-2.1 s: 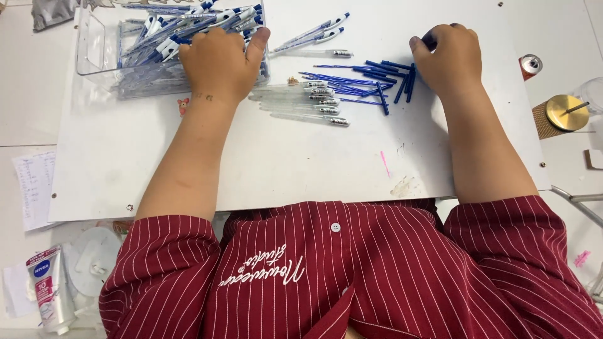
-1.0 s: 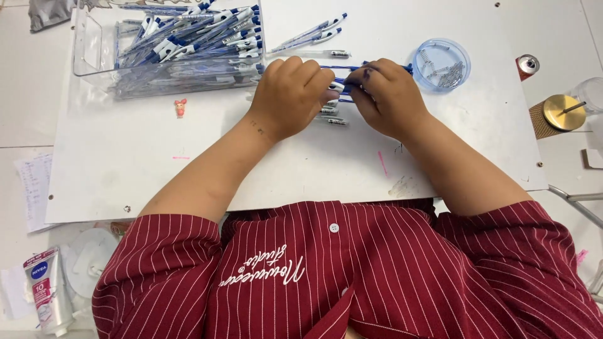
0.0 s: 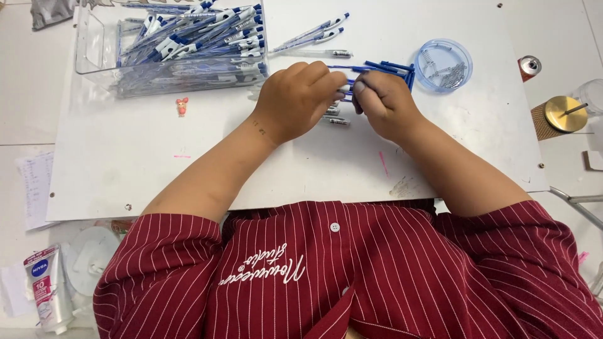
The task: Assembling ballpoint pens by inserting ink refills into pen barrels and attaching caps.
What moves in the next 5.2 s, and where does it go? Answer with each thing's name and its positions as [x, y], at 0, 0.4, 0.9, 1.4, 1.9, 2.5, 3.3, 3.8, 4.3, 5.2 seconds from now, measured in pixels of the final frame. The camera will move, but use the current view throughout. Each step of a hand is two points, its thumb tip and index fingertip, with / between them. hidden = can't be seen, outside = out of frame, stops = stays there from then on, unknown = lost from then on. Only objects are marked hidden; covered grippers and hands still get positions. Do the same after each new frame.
clear pen with white clip: [339, 89] [306, 63] [307, 68] [311, 65] [282, 57] [299, 69] stops
blue ink refill: hidden hidden hidden [353, 67] [362, 47] hidden hidden hidden hidden hidden
left hand: [337, 89]/[337, 84] [303, 74]/[337, 63] [298, 85]/[329, 74] [313, 81]/[333, 70] [292, 64]/[312, 50] [323, 73]/[344, 83] [322, 84]/[332, 75] [270, 40]/[241, 60] [268, 33]/[232, 37] [334, 94]/[327, 91]
right hand: [360, 86]/[360, 107] [401, 56]/[392, 73] [384, 74]/[399, 84] [369, 66]/[372, 73] [403, 40]/[395, 54] [361, 69]/[346, 85] [408, 36]/[416, 47] [405, 45]/[414, 55] [402, 42]/[432, 14] [349, 96]/[352, 94]

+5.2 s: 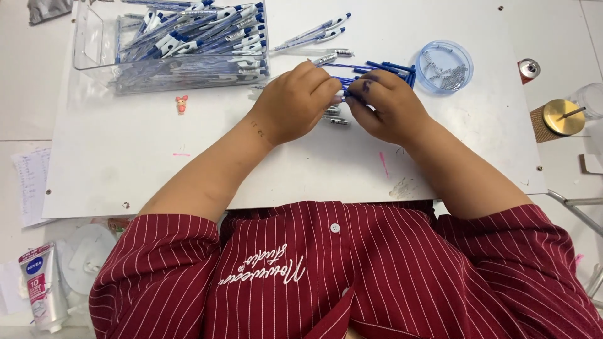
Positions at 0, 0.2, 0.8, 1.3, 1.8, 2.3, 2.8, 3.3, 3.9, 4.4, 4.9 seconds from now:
clear pen with white clip: [337, 94] [339, 98] [306, 60] [301, 65] [298, 67] [277, 58] [300, 62] [305, 77] hidden hidden hidden
left hand: [337, 93]/[329, 90] [337, 99]/[336, 96] [308, 74]/[330, 66] [321, 71]/[341, 76] [318, 74]/[337, 89] [282, 63]/[316, 67] [339, 82]/[348, 98] [315, 87]/[342, 79] [283, 39]/[267, 17] [285, 49]/[247, 64] [289, 49]/[271, 44]
right hand: [351, 96]/[354, 94] [349, 102]/[349, 102] [401, 69]/[391, 77] [360, 87]/[363, 75] [345, 102]/[347, 94] [379, 71]/[375, 67] [378, 63]/[334, 94] [388, 49]/[383, 60] [406, 50]/[418, 56] [401, 49]/[411, 57] [386, 50]/[416, 2]

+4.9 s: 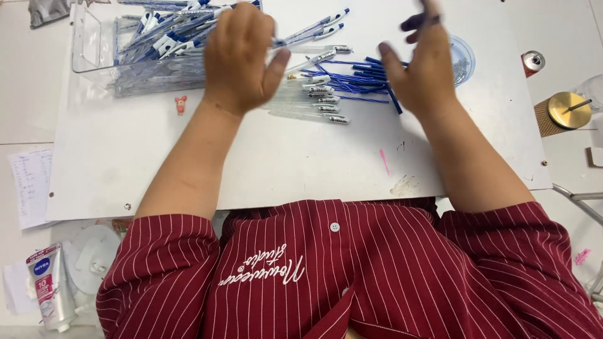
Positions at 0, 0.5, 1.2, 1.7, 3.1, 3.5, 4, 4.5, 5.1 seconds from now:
clear pen with white clip: [273, 43] [338, 85] [339, 93] [336, 80] [305, 67] [286, 55] [298, 67] [297, 67] hidden
left hand: [284, 47]/[266, 42] [328, 84]/[333, 80] [338, 98]/[337, 91] [338, 87]/[342, 63] [306, 77]/[346, 67] [290, 61]/[326, 47] [334, 77]/[338, 95] [324, 70]/[348, 79] [262, 22]/[242, 16]
right hand: [384, 46]/outside [348, 86]/[350, 79] [350, 89]/[355, 100] [366, 75]/[367, 84] [365, 68]/[362, 68] [379, 56]/[374, 58] [357, 73]/[342, 92] [364, 60]/[367, 89] [417, 38]/[425, 47]

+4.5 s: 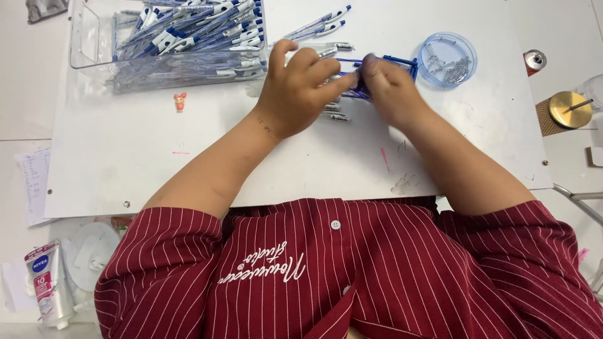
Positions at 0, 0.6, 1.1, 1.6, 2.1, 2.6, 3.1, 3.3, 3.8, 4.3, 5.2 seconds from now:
clear pen with white clip: hidden hidden hidden hidden [329, 84] [336, 78] [333, 75] [307, 61] [297, 62] [297, 65] [286, 49]
left hand: [327, 68]/[351, 77] [264, 19]/[244, 13] [256, 20]/[226, 63] [290, 47]/[252, 36] [344, 85]/[310, 83] [340, 86]/[330, 75] [332, 85]/[349, 73] [310, 72]/[332, 61] [326, 76]/[322, 69] [334, 75]/[340, 95] [283, 45]/[313, 43]
right hand: [367, 59]/[370, 87] [420, 36]/[428, 46] [411, 38]/[419, 49] [373, 59]/[380, 41] [337, 91]/[342, 86] [355, 77]/[353, 74] [364, 74]/[367, 84] [399, 52]/[393, 61] [373, 59]/[375, 60] [356, 75]/[344, 98] [374, 62]/[376, 60]

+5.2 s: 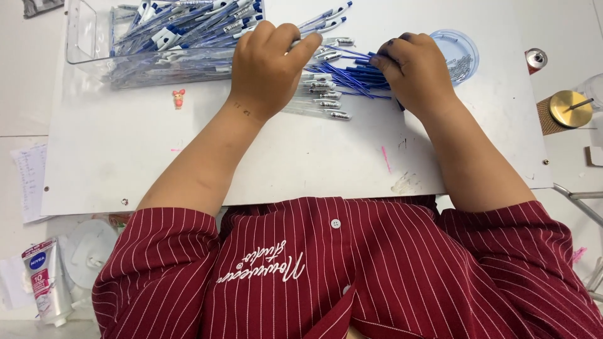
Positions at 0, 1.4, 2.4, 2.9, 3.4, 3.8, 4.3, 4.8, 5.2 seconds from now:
clear pen with white clip: [287, 45] [312, 78] [305, 79] [305, 79] hidden hidden hidden hidden hidden
clear pen with white clip: hidden hidden hidden hidden [335, 87] [339, 93] [307, 64] [297, 57] [299, 61]
left hand: [285, 41]/[314, 39] [335, 101]/[333, 93] [263, 22]/[231, 65] [284, 33]/[244, 38] [333, 89]/[331, 78] [340, 88]/[338, 86] [321, 65]/[328, 65] [323, 63]/[329, 58] [339, 77]/[341, 92]
right hand: [376, 59]/[378, 57] [415, 31]/[418, 37] [413, 34]/[422, 44] [400, 37]/[406, 23] [350, 89]/[346, 80] [351, 93]/[361, 99] [388, 58]/[384, 72] [368, 63]/[368, 61] [357, 74]/[356, 106]

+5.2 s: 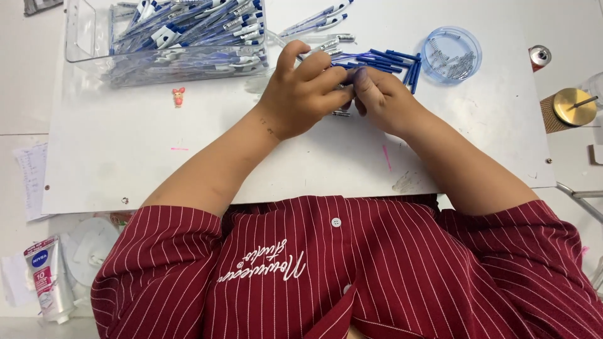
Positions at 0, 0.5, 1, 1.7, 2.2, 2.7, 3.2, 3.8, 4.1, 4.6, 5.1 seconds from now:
clear pen with white clip: [300, 58] [307, 62] [288, 49] [303, 71] [312, 83] hidden hidden hidden hidden hidden hidden
clear pen with white clip: hidden hidden hidden hidden hidden hidden hidden [305, 53] [334, 77] [339, 88] [309, 62]
left hand: [340, 74]/[341, 90] [315, 64]/[342, 67] [304, 43]/[336, 43] [335, 70]/[346, 83] [334, 103]/[335, 93] [307, 42]/[288, 30] [268, 19]/[235, 61] [323, 63]/[312, 31] [337, 78]/[332, 69] [338, 82]/[333, 82] [329, 64]/[328, 60]
right hand: [358, 72]/[357, 104] [363, 70]/[366, 74] [360, 66]/[363, 53] [352, 74]/[350, 91] [423, 15]/[426, 26] [422, 24]/[437, 35] [420, 20]/[442, 43] [355, 76]/[352, 49] [347, 87]/[349, 76] [352, 84]/[367, 93] [392, 58]/[388, 69]

